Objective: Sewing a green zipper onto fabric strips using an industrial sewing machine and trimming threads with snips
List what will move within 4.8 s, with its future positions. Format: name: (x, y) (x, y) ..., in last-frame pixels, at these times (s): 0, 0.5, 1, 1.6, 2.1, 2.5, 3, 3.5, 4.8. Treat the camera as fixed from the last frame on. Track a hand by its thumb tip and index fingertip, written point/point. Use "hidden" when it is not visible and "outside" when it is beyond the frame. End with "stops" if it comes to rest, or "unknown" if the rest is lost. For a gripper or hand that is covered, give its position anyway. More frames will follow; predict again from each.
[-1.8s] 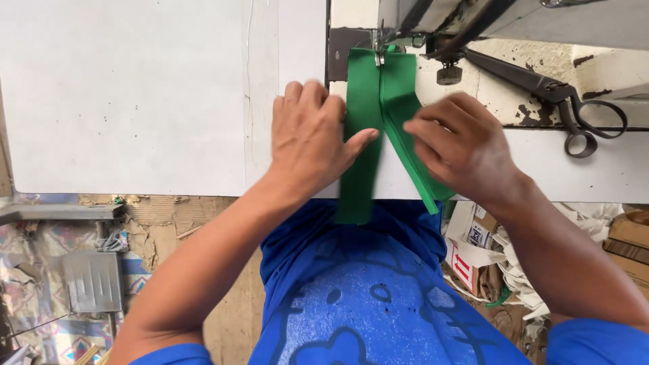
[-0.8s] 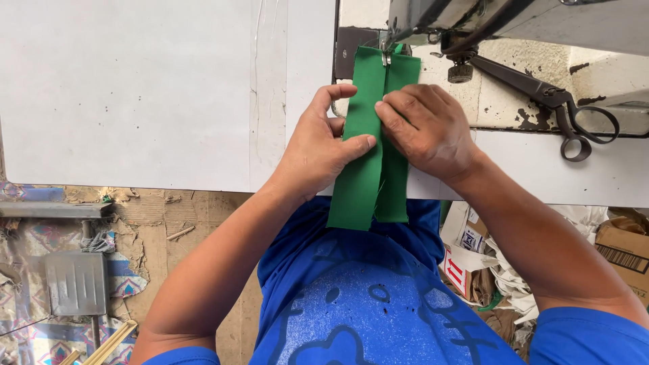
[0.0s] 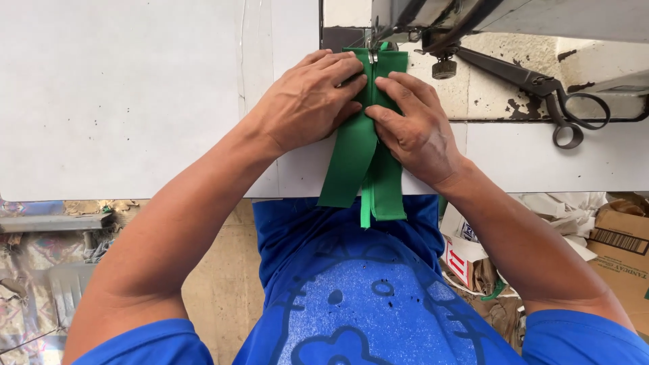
green fabric strips with zipper: (368, 128) (373, 124) (371, 107) (376, 106) (371, 115) (371, 113) (370, 109) (372, 106) (366, 86)
left hand: (362, 103)/(365, 80) (368, 103)/(366, 83) (357, 82)/(362, 71) (360, 147)/(332, 124) (366, 155)/(347, 129) (396, 209)/(400, 149) (374, 212)/(398, 183) (362, 91)/(351, 90) (355, 98)/(357, 108)
right hand: (374, 113)/(369, 109) (377, 114)/(371, 108) (379, 93)/(371, 88) (384, 123)/(387, 115) (388, 112)/(374, 104) (377, 128)/(369, 114) (374, 120)/(372, 117) (376, 121)/(374, 117) (377, 88)/(369, 91)

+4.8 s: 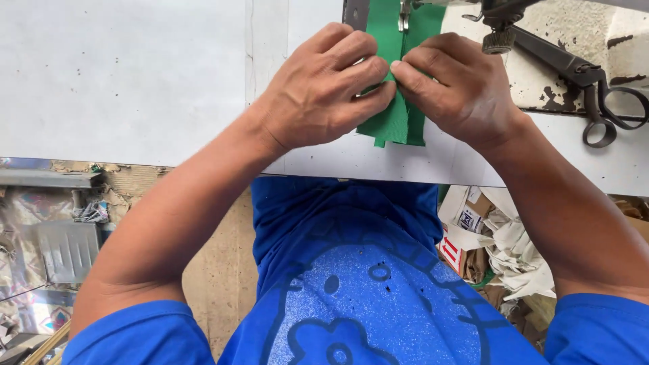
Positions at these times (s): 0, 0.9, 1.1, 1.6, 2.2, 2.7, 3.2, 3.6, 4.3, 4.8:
green fabric strips with zipper: (396, 56) (402, 49) (401, 53) (394, 41) (395, 35) (404, 27) (404, 32) (408, 21) (405, 20) (404, 9)
left hand: (384, 69)/(384, 81) (399, 168)/(363, 129) (370, 114)/(349, 110) (382, 41)/(385, 38) (387, 62)/(396, 65) (400, 140)/(387, 95) (379, 74)/(369, 67) (378, 43)/(373, 48) (359, 59)/(388, 30) (379, 60)/(384, 46)
right hand: (406, 59)/(395, 62) (399, 82)/(393, 75) (395, 87)/(391, 76) (398, 67)/(396, 59) (396, 55)/(395, 57) (402, 84)/(396, 73) (397, 92)/(394, 83) (396, 68)/(394, 63) (399, 45)/(398, 37) (407, 67)/(409, 53)

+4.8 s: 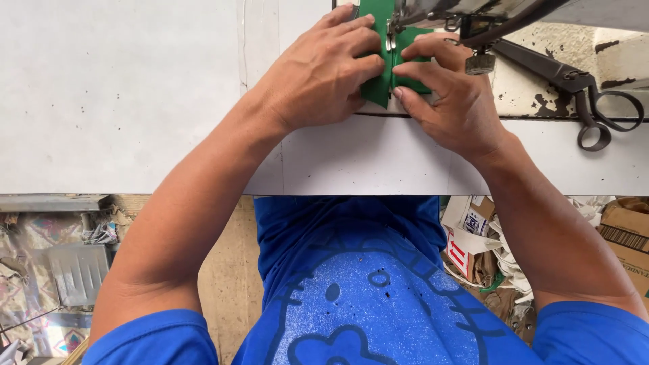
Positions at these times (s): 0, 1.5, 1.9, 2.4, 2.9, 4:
left hand: (370, 84)/(374, 71) (377, 68)/(387, 67) (364, 71)/(386, 60) (378, 67)/(388, 68) (390, 66)/(377, 75) (384, 56)/(381, 61)
right hand: (398, 89)/(399, 76) (403, 65)/(399, 71) (404, 66)/(395, 66) (393, 86)/(394, 83) (410, 101)/(402, 82) (390, 77)/(398, 69)

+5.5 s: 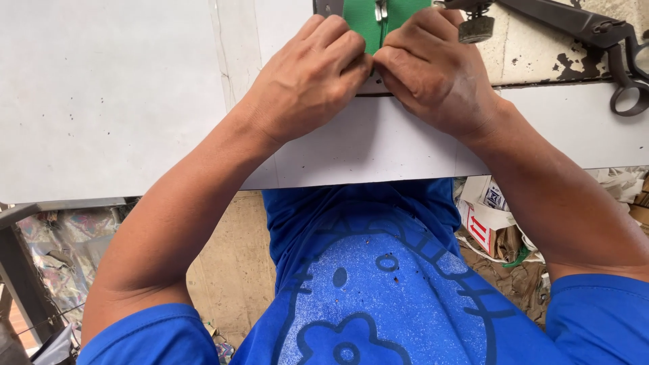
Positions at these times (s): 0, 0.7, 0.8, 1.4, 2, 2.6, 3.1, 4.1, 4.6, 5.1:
green fabric strips with zipper: (380, 24) (390, 39) (390, 37) (374, 5) outside outside outside outside stops
left hand: (359, 50)/(346, 70) (368, 71)/(345, 82) (359, 68)/(338, 77) (361, 58)/(352, 67) (363, 17)/(367, 23) (359, 16)/(358, 22) (364, 11)/(363, 12) (365, 22)/(372, 19) (362, 16)/(347, 42) (365, 21)/(353, 47)
right hand: (381, 48)/(383, 62) (450, 310)/(427, 266) (431, 322)/(410, 279) (376, 51)/(390, 63) (382, 65)/(373, 58) (370, 40)/(367, 49) (381, 55)/(376, 52) (393, 32)/(395, 32) stops

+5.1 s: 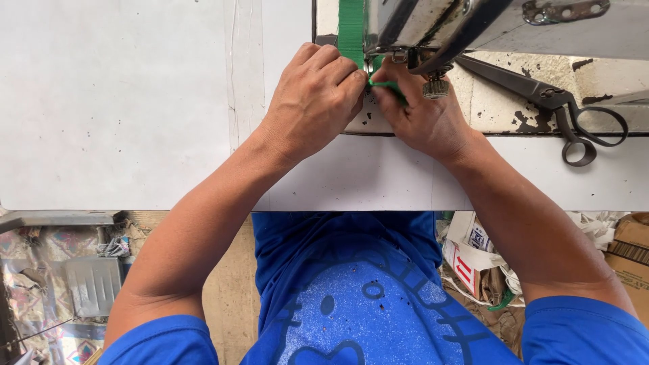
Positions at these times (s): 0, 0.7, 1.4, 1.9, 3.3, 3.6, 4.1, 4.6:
green fabric strips with zipper: (355, 25) (358, 25) (358, 38) (354, 46) (352, 40) (353, 41) stops
large black scissors: (548, 96) (548, 96) (548, 96) (548, 96) (489, 96) (484, 99) (487, 99) (480, 91)
left hand: (357, 74)/(346, 94) (358, 71)/(349, 94) (354, 85)/(350, 93) (342, 115)/(340, 118) (364, 143)/(347, 111) (365, 143)/(349, 106) (364, 145)/(350, 106) (361, 145)/(354, 100)
right hand: (379, 83)/(379, 81) (385, 84)/(381, 87) (380, 86)/(380, 92) (389, 119)/(379, 106) (425, 87)/(406, 78) (425, 93)/(407, 81) (423, 89)/(406, 81) (442, 109)/(403, 78)

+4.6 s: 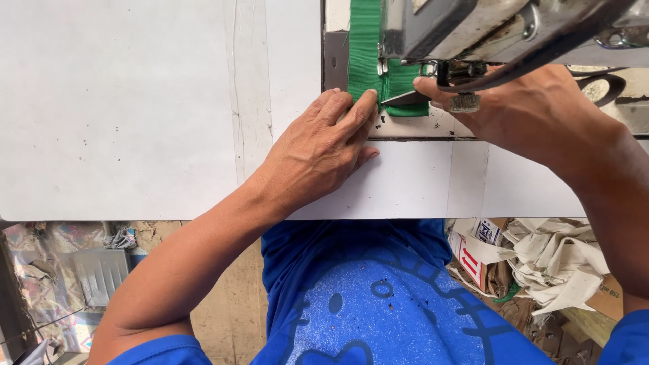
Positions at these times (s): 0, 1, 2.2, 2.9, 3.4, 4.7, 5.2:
green fabric strips with zipper: (367, 43) (364, 42) (372, 28) (373, 21) (372, 23) (375, 30) (371, 31)
large black scissors: (507, 91) (497, 85) (509, 84) (519, 95) (542, 105) (539, 94) (539, 94)
left hand: (376, 151)/(371, 104) (371, 143)/(369, 115) (360, 124)/(365, 105) (362, 126)/(355, 122) (359, 111)/(368, 112) (360, 128)/(377, 105) (360, 118)/(376, 90)
right hand: (463, 110)/(422, 77) (478, 115)/(414, 79) (454, 100)/(421, 77) (476, 93)/(443, 89) (522, 91)/(504, 73) (393, 114)/(386, 105) (393, 104)/(389, 95)

